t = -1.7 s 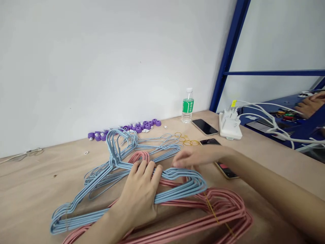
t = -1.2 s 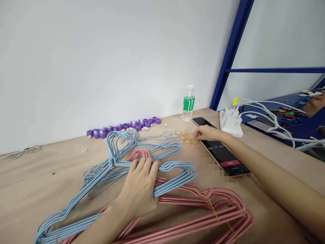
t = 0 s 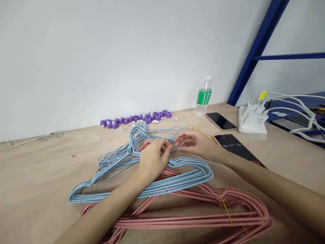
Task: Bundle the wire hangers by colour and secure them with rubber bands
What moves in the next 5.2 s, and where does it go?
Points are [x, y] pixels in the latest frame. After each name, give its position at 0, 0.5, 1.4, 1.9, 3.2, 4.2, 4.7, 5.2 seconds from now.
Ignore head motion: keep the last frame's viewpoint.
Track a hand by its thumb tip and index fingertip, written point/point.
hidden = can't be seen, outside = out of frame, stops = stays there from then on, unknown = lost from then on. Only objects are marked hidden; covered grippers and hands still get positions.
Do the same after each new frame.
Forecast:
yellow rubber band: [173, 145] [173, 146] [172, 144] [172, 144] [175, 148] [172, 147] [173, 150] [206, 149]
left hand: [169, 147]/[170, 151] [171, 149]/[172, 152] [169, 149]/[173, 148] [169, 149]/[174, 149] [172, 151]/[175, 150] [169, 148]/[171, 150] [167, 149]/[169, 152] [194, 171]/[179, 157]
right hand: [176, 151]/[176, 144] [172, 149]/[174, 142] [174, 148]/[174, 144] [175, 144]/[172, 147] [171, 151]/[171, 146] [173, 149]/[175, 149] [180, 149]/[177, 157] [200, 164]/[177, 150]

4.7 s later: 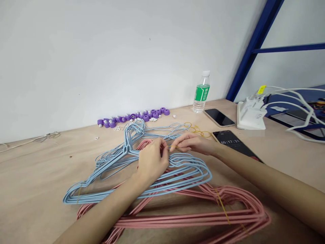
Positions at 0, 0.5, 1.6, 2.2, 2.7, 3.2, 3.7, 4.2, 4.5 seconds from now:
bundle of thick blue hangers: [133, 171] [134, 172] [123, 170] [123, 171] [125, 173] [126, 172] [126, 172] [124, 171] [116, 174]
yellow rubber band: [170, 149] [202, 147] [183, 151] [198, 148] [196, 153] [196, 153] [197, 154] [186, 159] [180, 154]
left hand: [164, 148]/[166, 151] [190, 170]/[176, 155] [164, 179]/[168, 152] [158, 174]/[165, 157] [160, 173]/[170, 150] [160, 174]/[170, 151] [161, 176]/[169, 155] [163, 174]/[167, 154] [165, 167]/[173, 135]
right hand: [176, 148]/[173, 155] [196, 163]/[174, 148] [178, 154]/[166, 150] [197, 162]/[171, 142] [197, 174]/[167, 135] [193, 173]/[172, 128] [195, 172]/[170, 136] [187, 182]/[159, 140] [185, 183]/[150, 151]

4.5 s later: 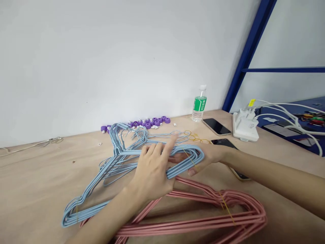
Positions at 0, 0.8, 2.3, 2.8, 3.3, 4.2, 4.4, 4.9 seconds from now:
bundle of thick blue hangers: [128, 173] [129, 178] [139, 166] [146, 179] [153, 191] [156, 203] stops
yellow rubber band: [184, 156] [179, 162] [184, 167] [206, 192] [231, 220] [231, 218] [231, 218] hidden
yellow rubber band: hidden hidden hidden hidden [197, 133] [161, 167] [164, 162] [161, 155]
left hand: [169, 170]/[177, 140] [173, 171]/[184, 162] [125, 167]/[115, 155] unknown
right hand: [189, 181]/[157, 154] [194, 179]/[166, 158] [191, 159]/[182, 161] [198, 129]/[192, 129] [192, 131]/[195, 134] [160, 165]/[162, 167] [166, 165]/[168, 169] [165, 162]/[164, 167]

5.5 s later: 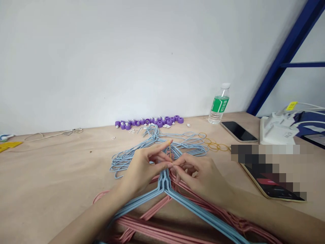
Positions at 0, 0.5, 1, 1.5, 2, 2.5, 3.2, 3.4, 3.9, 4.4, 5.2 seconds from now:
yellow rubber band: [171, 159] [172, 158] [170, 164] [172, 165] [170, 167] [170, 169] [174, 168] [171, 165] [169, 162] [171, 162] [165, 164]
left hand: [174, 165]/[173, 141] [177, 165]/[178, 151] [162, 165]/[164, 172] [175, 169]/[171, 171] [171, 165]/[168, 164] [172, 168]/[169, 166] [174, 173]/[179, 180] [173, 169]/[183, 169] [171, 161]/[165, 164] [172, 163]/[165, 161] [162, 159]/[168, 166]
right hand: [174, 167]/[173, 173] [178, 164]/[178, 170] [177, 160]/[179, 167] [176, 162]/[176, 168] [173, 168]/[168, 169] [173, 168]/[175, 176] [177, 167]/[173, 173] [175, 175]/[171, 173] [171, 167]/[172, 169] [173, 165]/[174, 171] [176, 165]/[181, 174]

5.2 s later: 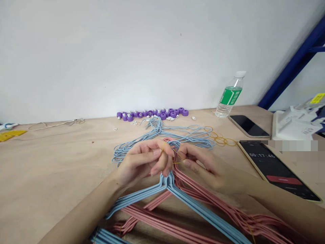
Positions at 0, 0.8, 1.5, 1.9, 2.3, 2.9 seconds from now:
bundle of thick blue hangers: [167, 200] [167, 201] [174, 213] [178, 214] [178, 215] [180, 217]
yellow rubber band: [171, 159] [175, 161] [171, 172] [176, 179] [183, 189] [187, 197]
left hand: [170, 153]/[176, 161] [177, 172]/[180, 167] [187, 181]/[193, 166] [191, 188]/[198, 169] [203, 193]/[200, 166] [213, 208]/[207, 172]
right hand: [183, 159]/[188, 169] [175, 154]/[166, 145] [178, 164]/[169, 168] [185, 178]/[181, 187] [190, 178]/[185, 184] [187, 192]/[182, 196]

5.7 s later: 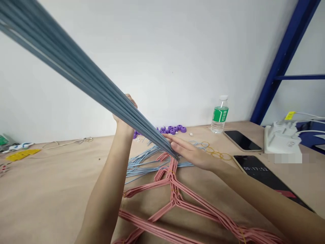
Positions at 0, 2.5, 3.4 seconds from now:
bundle of thick blue hangers: [119, 105] [153, 175] [160, 176]
bunch of thin blue wire hangers: [152, 159] [104, 134] [146, 158]
right hand: [170, 139]/[159, 136] [185, 173]/[184, 176] [201, 137]/[192, 141]

